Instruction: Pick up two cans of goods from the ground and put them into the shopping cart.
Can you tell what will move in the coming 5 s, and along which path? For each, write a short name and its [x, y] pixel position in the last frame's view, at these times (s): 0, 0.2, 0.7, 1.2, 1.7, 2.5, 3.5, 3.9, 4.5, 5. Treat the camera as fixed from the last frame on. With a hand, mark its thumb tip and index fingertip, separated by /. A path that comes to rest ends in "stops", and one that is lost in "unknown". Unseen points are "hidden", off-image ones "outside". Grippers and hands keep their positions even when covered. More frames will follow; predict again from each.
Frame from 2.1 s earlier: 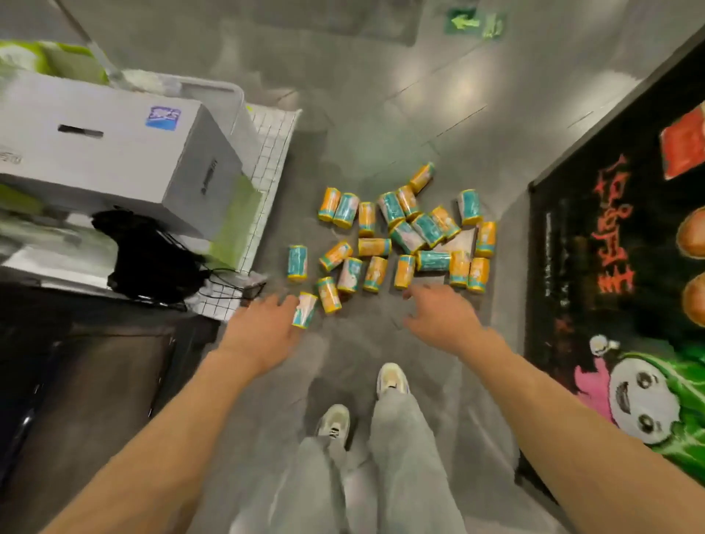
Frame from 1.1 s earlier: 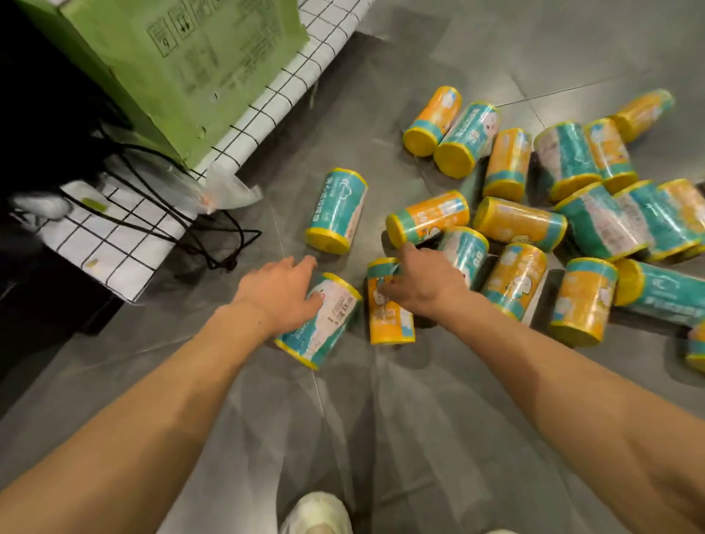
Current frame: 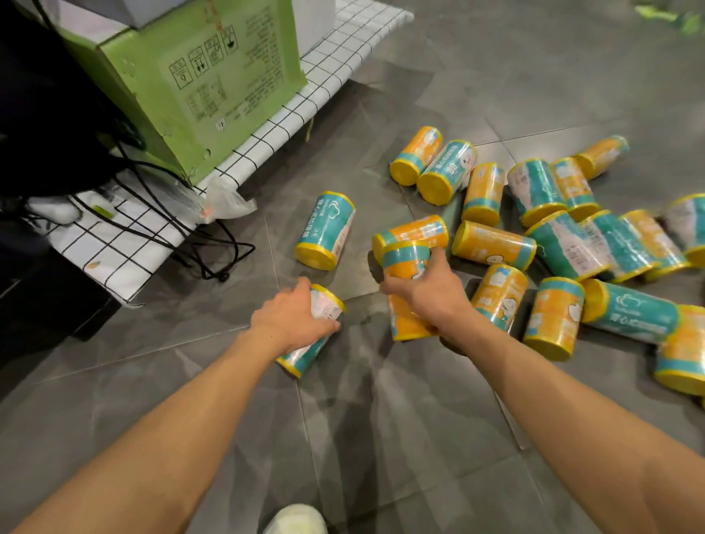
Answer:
teal can with yellow ends: [311, 330] [315, 325] [308, 275] hidden hidden hidden hidden hidden hidden hidden
orange can with teal band: [410, 292] [423, 289] [431, 264] hidden hidden hidden hidden hidden hidden hidden
left hand: [342, 328]/[309, 289] [343, 341]/[306, 285] [337, 288]/[297, 219] unknown
right hand: [381, 280]/[415, 259] [395, 276]/[431, 254] [388, 248]/[438, 217] unknown

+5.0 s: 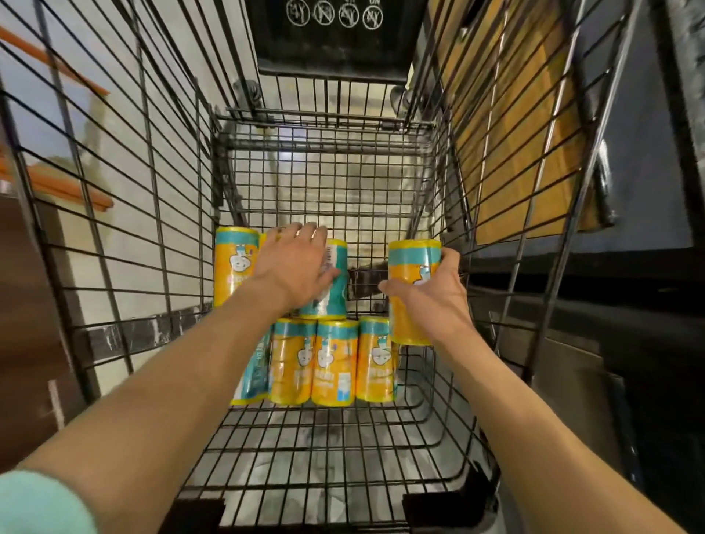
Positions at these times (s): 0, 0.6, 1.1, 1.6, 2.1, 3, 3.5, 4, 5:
orange can with teal band: [414, 292] [376, 273] [369, 283] [369, 283] hidden hidden hidden hidden hidden
left hand: [340, 265]/[321, 224] [287, 283]/[290, 232] [295, 305]/[301, 253] [382, 508]/[383, 399] outside outside outside outside outside
right hand: [384, 283]/[425, 257] [351, 260]/[389, 246] [371, 305]/[379, 295] outside/[605, 495] outside unknown

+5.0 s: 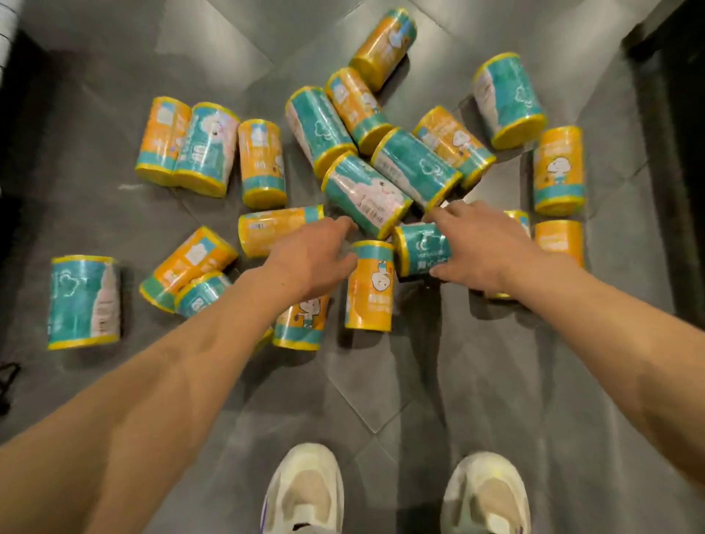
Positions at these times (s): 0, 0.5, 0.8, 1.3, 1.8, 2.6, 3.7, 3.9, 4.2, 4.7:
orange can with teal band: [370, 285] [370, 285] [370, 285] [376, 283] [362, 221] hidden hidden hidden hidden hidden
teal can with yellow ends: [425, 249] [423, 248] [434, 235] [484, 224] [483, 219] hidden hidden hidden hidden hidden
left hand: [355, 251]/[350, 225] [364, 246]/[359, 225] [382, 256]/[364, 244] [413, 285]/[359, 257] [399, 204]/[372, 183] unknown
right hand: [431, 271]/[427, 218] [424, 282]/[413, 219] [420, 269]/[435, 204] [440, 216]/[473, 183] [451, 200]/[466, 177] unknown

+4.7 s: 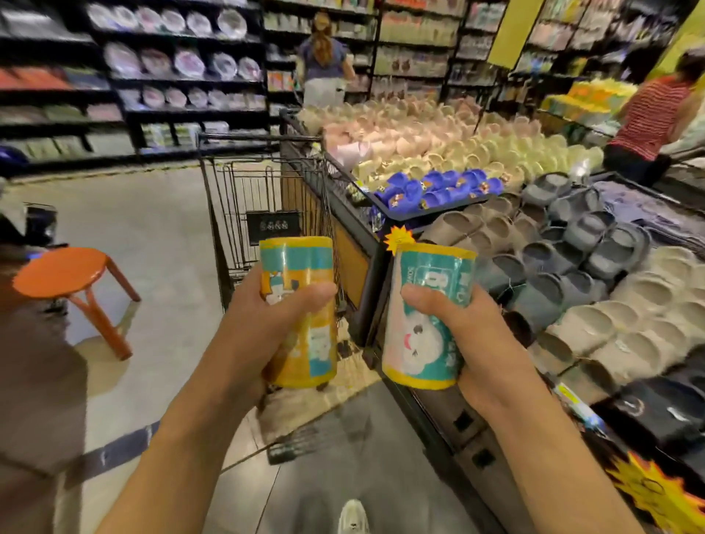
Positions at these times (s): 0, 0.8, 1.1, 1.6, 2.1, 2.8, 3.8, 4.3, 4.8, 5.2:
orange can with teal band: [298, 312] [293, 209] [258, 197] [259, 230] [269, 254] [263, 262] [266, 270] [257, 260] [250, 279] [247, 283]
teal can with yellow ends: [428, 316] [357, 195] [322, 184] [309, 230] [312, 266] [311, 285] [310, 283] [311, 289] stops
left hand: [331, 292]/[318, 269] [311, 192]/[296, 191] [271, 181]/[260, 183] [269, 221]/[258, 221] [282, 245]/[269, 250] [274, 255]/[264, 259] [275, 263]/[267, 265] [268, 254]/[255, 255] [263, 275]/[241, 275] [257, 281]/[236, 274]
right hand: [406, 300]/[405, 280] [339, 197]/[343, 200] [311, 184]/[320, 191] [298, 233]/[309, 235] [299, 265]/[321, 269] [302, 285]/[326, 281] [305, 297]/[314, 284] [294, 268]/[296, 266] [291, 257]/[291, 257] [292, 264]/[293, 264]

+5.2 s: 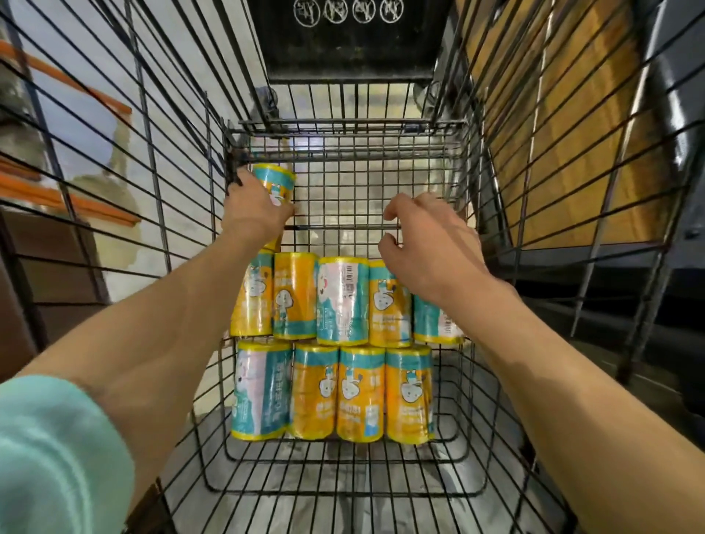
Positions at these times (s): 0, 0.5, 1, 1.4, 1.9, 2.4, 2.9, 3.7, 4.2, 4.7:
left hand: [295, 205]/[242, 174] [318, 291]/[309, 236] outside unknown
right hand: [388, 233]/[391, 218] [404, 295]/[417, 258] outside unknown

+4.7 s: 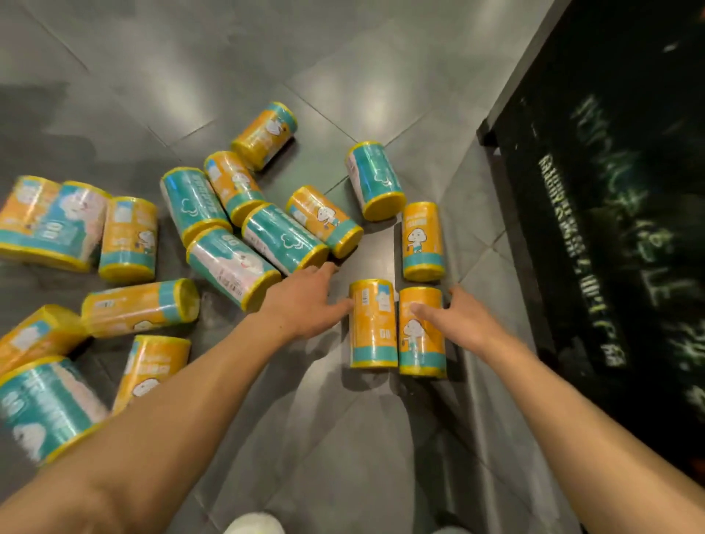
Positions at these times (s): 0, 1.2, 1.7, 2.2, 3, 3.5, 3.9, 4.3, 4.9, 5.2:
orange can with teal band: [422, 331] [457, 296] hidden hidden hidden hidden hidden hidden hidden hidden
left hand: [357, 297]/[335, 265] [398, 307]/[353, 295] unknown
right hand: [404, 304]/[427, 296] [436, 275]/[448, 275] unknown

